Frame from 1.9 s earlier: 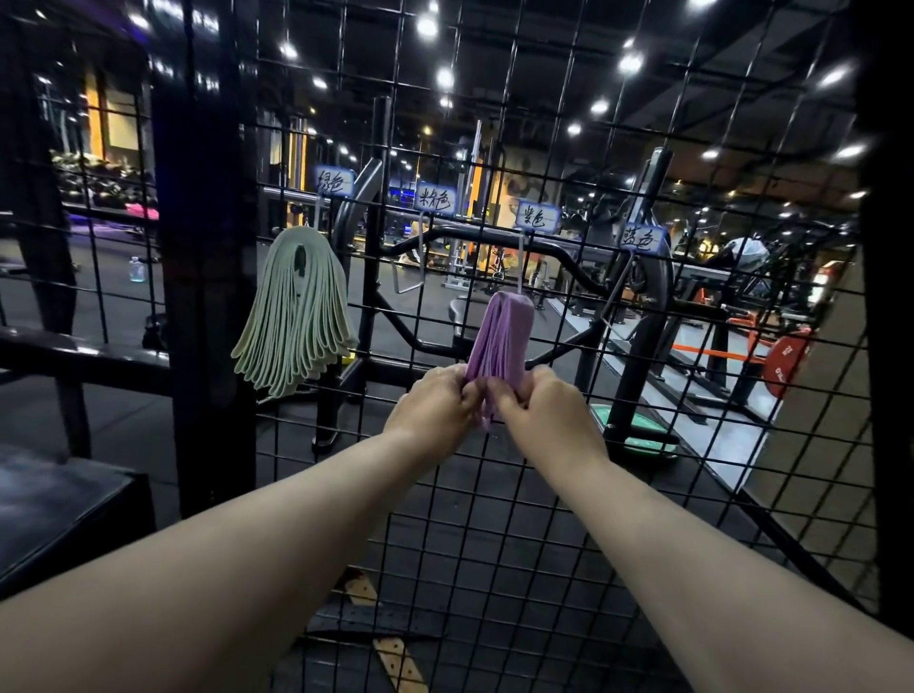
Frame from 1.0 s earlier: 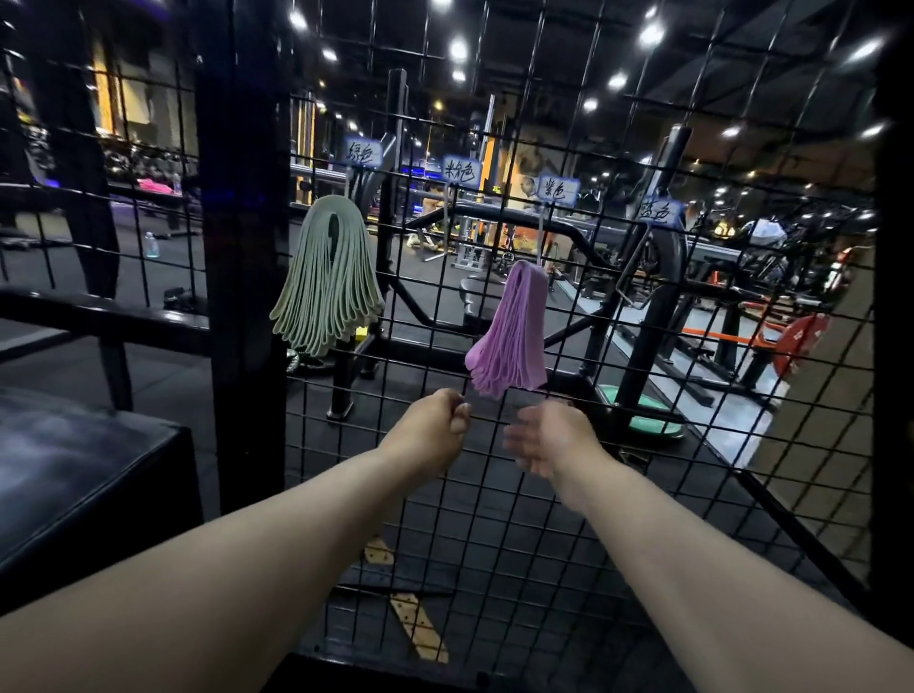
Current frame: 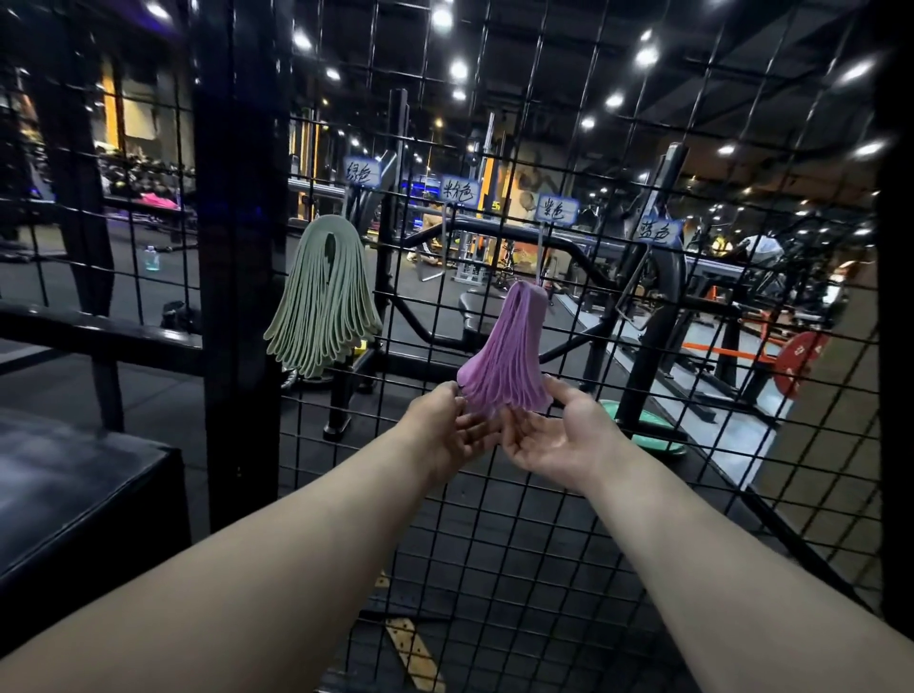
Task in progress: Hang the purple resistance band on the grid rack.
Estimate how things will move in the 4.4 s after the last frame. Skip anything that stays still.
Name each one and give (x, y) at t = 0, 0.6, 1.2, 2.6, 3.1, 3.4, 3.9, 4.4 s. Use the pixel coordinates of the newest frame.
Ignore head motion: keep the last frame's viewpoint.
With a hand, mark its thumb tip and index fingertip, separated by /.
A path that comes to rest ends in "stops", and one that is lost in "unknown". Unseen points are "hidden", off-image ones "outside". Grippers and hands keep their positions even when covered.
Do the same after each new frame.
purple resistance band bundle: (510, 351) (514, 348) (508, 348) (512, 351) (517, 352) (512, 363) (515, 360) (527, 361)
left hand: (466, 386)/(496, 399) (472, 390)/(482, 385) (479, 419)/(473, 369) (489, 396)/(473, 373) (520, 287)/(522, 278) (508, 307)/(526, 291) (518, 292)/(528, 289) (514, 287)/(527, 282)
right hand: (532, 375)/(504, 400) (543, 389)/(509, 396) (508, 403)/(494, 395) (504, 413)/(495, 406) (553, 321)/(559, 341) (512, 282)/(541, 279) (531, 287)/(534, 290) (536, 286)/(533, 294)

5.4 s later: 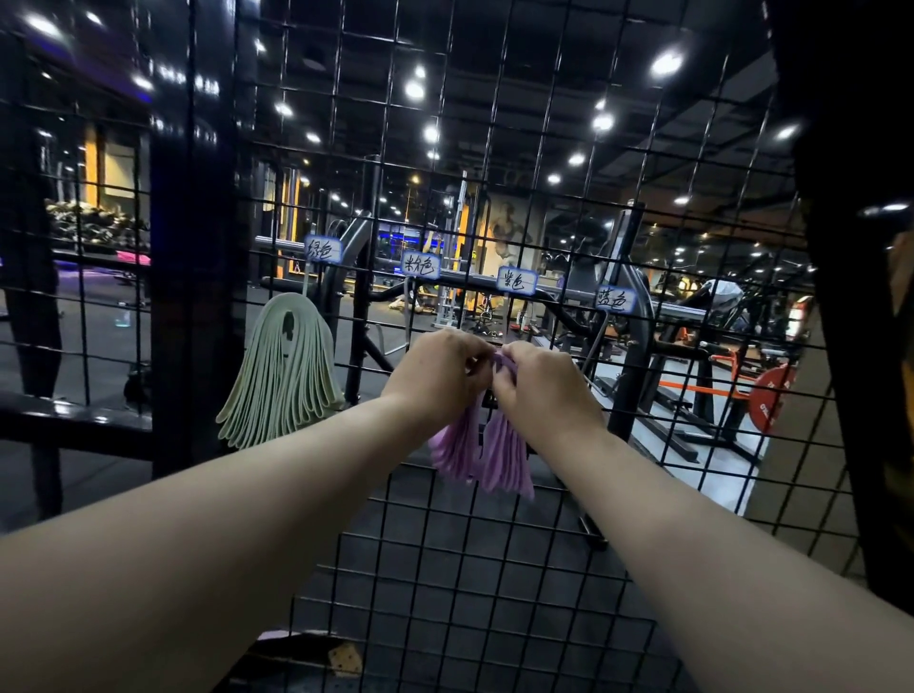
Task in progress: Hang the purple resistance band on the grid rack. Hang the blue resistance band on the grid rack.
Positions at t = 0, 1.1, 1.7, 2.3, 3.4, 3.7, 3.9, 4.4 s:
purple resistance band bundle: (493, 433) (482, 435) (491, 393) (488, 408) hidden hidden hidden hidden
left hand: (491, 356)/(498, 356) (481, 375)/(485, 387) (484, 401)/(492, 373) (474, 471)/(484, 454) outside outside outside outside
right hand: (503, 361)/(501, 362) (488, 372)/(494, 366) (486, 388)/(502, 394) (470, 445)/(495, 450) outside outside outside outside

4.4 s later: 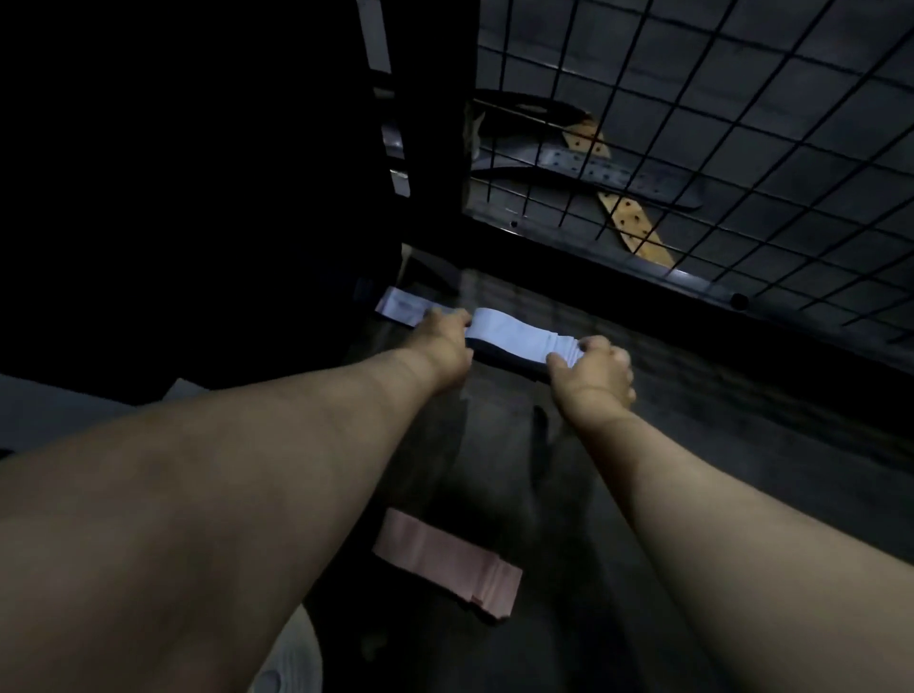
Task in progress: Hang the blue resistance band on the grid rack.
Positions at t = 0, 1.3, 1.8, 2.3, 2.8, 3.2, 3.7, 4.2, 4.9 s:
blue resistance band bundle: (514, 339) (511, 336) (553, 349) (545, 349) (532, 357) (526, 368) (521, 374) (528, 374) (532, 376)
left hand: (468, 347)/(468, 320) (446, 322)/(429, 308) (547, 335)/(523, 338) (522, 330)/(527, 335) (501, 363)/(505, 332) (485, 372)/(496, 351) (486, 387)/(486, 364) (511, 393)/(500, 361) (488, 391)/(495, 370)
right hand: (554, 350)/(581, 343) (540, 335)/(581, 339) (558, 350)/(583, 340) (548, 356)/(584, 342) (537, 380)/(563, 355) (541, 405)/(554, 363) (545, 404)/(549, 370) (543, 401)/(550, 372) (527, 421)/(579, 349)

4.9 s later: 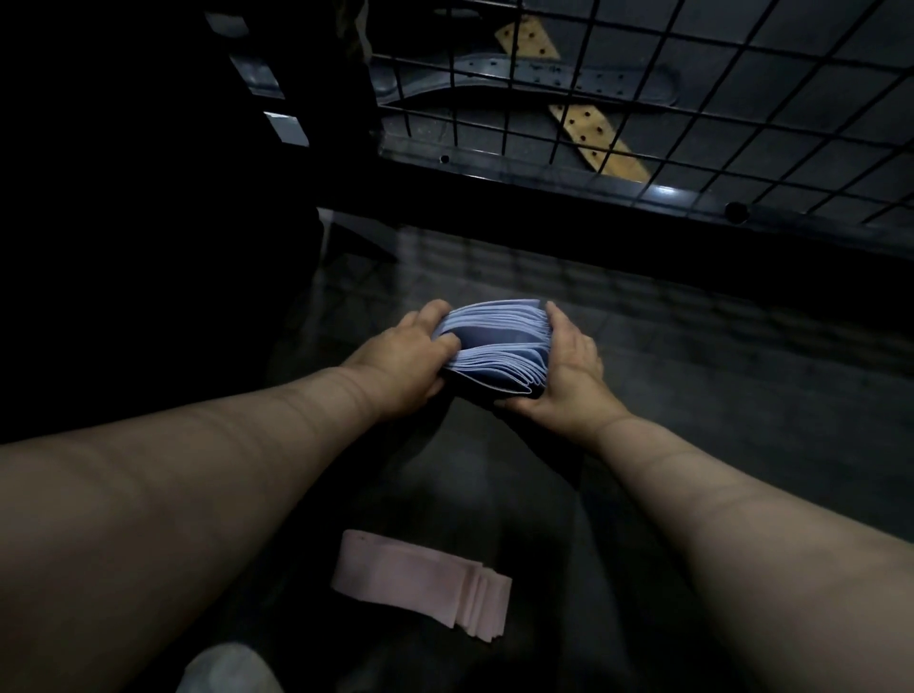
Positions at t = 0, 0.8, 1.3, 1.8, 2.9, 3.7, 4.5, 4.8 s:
blue resistance band bundle: (497, 344) (511, 297) hidden hidden hidden hidden hidden hidden
left hand: (445, 373)/(451, 345) (523, 341)/(506, 290) unknown
right hand: (497, 401)/(549, 302) (515, 322)/(525, 281) unknown

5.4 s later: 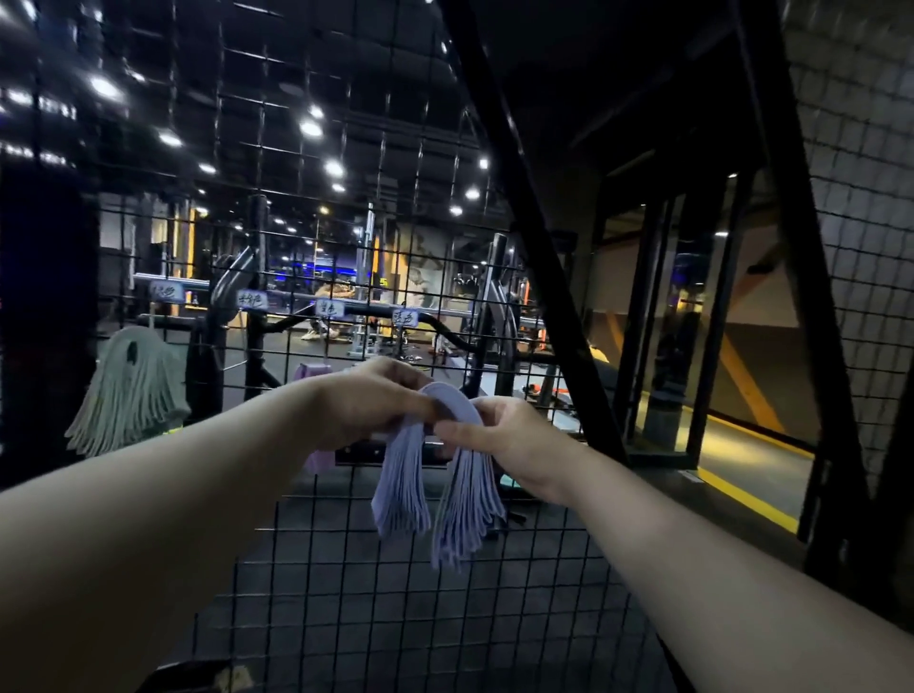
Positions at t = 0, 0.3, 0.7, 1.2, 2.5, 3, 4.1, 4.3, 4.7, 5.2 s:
blue resistance band bundle: (440, 472) (438, 435) (473, 427) (456, 441) (409, 438) (409, 451) (398, 395) (399, 399) (391, 404) (390, 401)
left hand: (451, 421)/(450, 414) (461, 385)/(462, 384) (478, 381)/(484, 371) (457, 388)/(465, 379) (444, 383)/(432, 372) (412, 416)/(415, 389) (408, 365)/(406, 349) (408, 366)/(400, 354) (401, 369)/(397, 362) (393, 367)/(397, 360)
right hand: (434, 432)/(438, 420) (449, 385)/(448, 395) (477, 364)/(471, 380) (461, 395)/(456, 396) (421, 393)/(423, 370) (425, 407)/(422, 388) (405, 361)/(407, 357) (403, 359)/(405, 360) stops

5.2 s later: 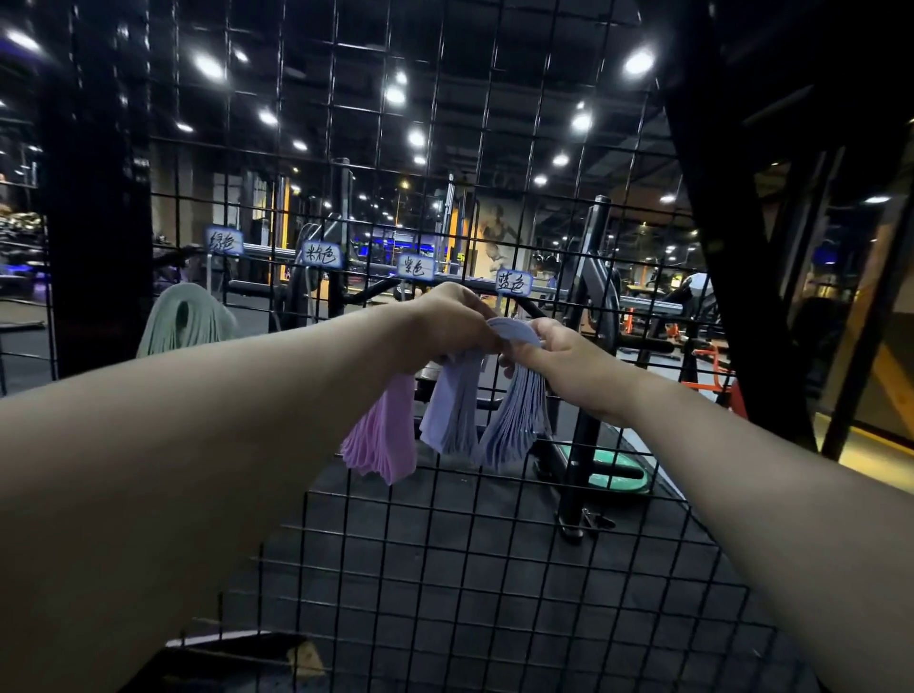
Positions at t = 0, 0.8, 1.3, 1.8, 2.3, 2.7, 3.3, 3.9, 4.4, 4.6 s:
blue resistance band bundle: (490, 396) (482, 411) (486, 414) (489, 408) (492, 403) (492, 406) (492, 408) (488, 406) (493, 396) (495, 392)
left hand: (496, 349)/(501, 340) (488, 352)/(497, 358) (482, 360)/(491, 345) (490, 367)/(481, 343) (489, 403)/(473, 364) (482, 404)/(486, 383) (488, 427)/(496, 414) (485, 436)/(498, 424) (494, 432)/(492, 421) (493, 416)/(476, 383)
right hand: (503, 340)/(503, 343) (496, 354)/(493, 353) (501, 352)/(488, 341) (495, 370)/(511, 345) (492, 417)/(504, 383) (489, 429)/(506, 391) (489, 454)/(499, 422) (483, 454)/(506, 412) (498, 400)/(526, 362) (494, 388)/(523, 356)

